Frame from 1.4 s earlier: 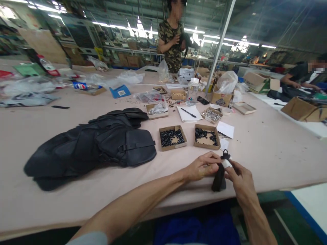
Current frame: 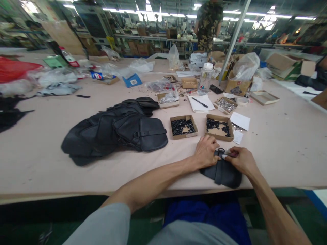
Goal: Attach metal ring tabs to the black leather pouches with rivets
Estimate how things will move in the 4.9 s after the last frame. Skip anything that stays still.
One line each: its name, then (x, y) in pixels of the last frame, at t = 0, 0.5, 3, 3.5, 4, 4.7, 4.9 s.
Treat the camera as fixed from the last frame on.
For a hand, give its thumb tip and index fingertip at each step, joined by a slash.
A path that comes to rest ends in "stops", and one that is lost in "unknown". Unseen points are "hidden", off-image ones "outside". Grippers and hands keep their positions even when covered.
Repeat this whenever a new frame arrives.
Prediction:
left hand: (222, 159)/(220, 149) (221, 160)/(222, 160) (215, 174)/(215, 170) (215, 173)/(216, 164) (218, 166)/(221, 160) (218, 166)/(219, 162) (218, 166)/(219, 163)
right hand: (227, 157)/(228, 154) (227, 155)/(227, 155) (183, 133)/(182, 135) (187, 125)/(186, 126) (227, 157)/(228, 156) stops

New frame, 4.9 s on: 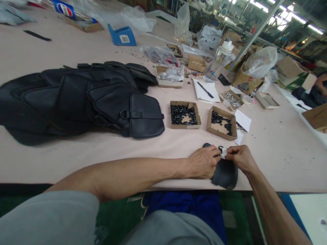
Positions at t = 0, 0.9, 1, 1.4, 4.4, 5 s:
black leather pouch with ring tab: (223, 170) (224, 173) (223, 172) (225, 172) (274, 149) (274, 149)
black leather pouch with ring tab: (139, 116) (139, 116) (139, 116) (139, 116) (228, 162) (220, 174)
left hand: (218, 167)/(218, 164) (219, 166)/(219, 162) (218, 166)/(220, 161) (218, 167)/(220, 161) (227, 149)/(219, 150) (228, 171)/(223, 165)
right hand: (225, 156)/(227, 157) (226, 157)/(226, 157) (226, 157)/(226, 158) (226, 156)/(229, 156) (257, 174)/(256, 162) (239, 179)/(237, 168)

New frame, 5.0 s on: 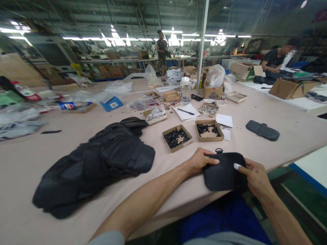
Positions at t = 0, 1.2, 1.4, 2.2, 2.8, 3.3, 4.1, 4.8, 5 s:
black leather pouch with ring tab: (225, 171) (217, 165) (216, 164) (218, 160) (218, 161) (218, 164) (218, 164) (220, 166) (221, 166)
left hand: (222, 164)/(220, 161) (216, 157)/(212, 158) (215, 157)/(211, 158) (216, 154)/(214, 154) (216, 155)/(213, 155) (215, 156)/(213, 156) (215, 157)/(214, 153) (215, 161)/(217, 155) (214, 161)/(217, 156)
right hand: (235, 166)/(233, 159) (210, 132)/(211, 132) (210, 132)/(210, 131) (240, 146)/(242, 149) (233, 145)/(234, 146) (229, 145)/(230, 145) (216, 153)/(215, 153) (216, 155)/(219, 155) (216, 155)/(219, 153)

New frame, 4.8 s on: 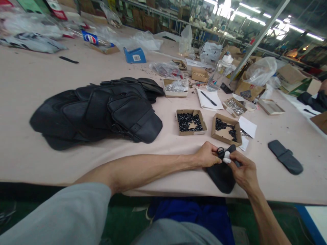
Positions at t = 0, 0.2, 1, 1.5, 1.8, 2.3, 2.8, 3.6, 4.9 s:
black leather pouch with ring tab: (223, 171) (224, 171) (229, 168) (249, 177) (233, 176) (232, 176) (234, 175) (232, 180) hidden
left hand: (221, 164)/(226, 159) (220, 164)/(226, 160) (231, 167)/(231, 165) (234, 164)/(238, 159) (224, 172)/(229, 167) (226, 170)/(232, 163) (226, 167)/(233, 161) (225, 174)/(230, 163) unknown
right hand: (226, 159)/(228, 161) (224, 159)/(227, 158) (222, 182)/(229, 160) (258, 176)/(257, 166) (242, 164)/(245, 159) (233, 160)/(232, 160) (235, 160)/(232, 158) (234, 165)/(228, 163) (167, 130)/(168, 129)

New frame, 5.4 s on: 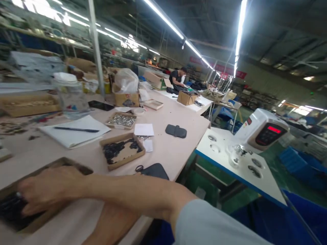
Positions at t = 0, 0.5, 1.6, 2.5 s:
black leather pouch with ring tab: hidden (152, 182) (147, 206) (151, 202)

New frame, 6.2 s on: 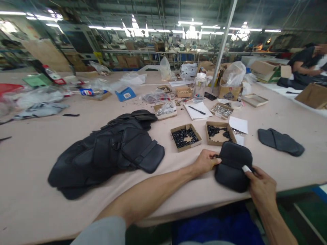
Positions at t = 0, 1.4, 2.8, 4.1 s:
black leather pouch with ring tab: (234, 167) (223, 162) (231, 177) (223, 168)
left hand: (226, 162)/(223, 162) (227, 162)/(232, 157) (229, 171)/(220, 150) (219, 155)/(216, 152)
right hand: (245, 168)/(250, 163) (226, 178)/(223, 161) (236, 160)/(232, 162) (251, 153)/(251, 157)

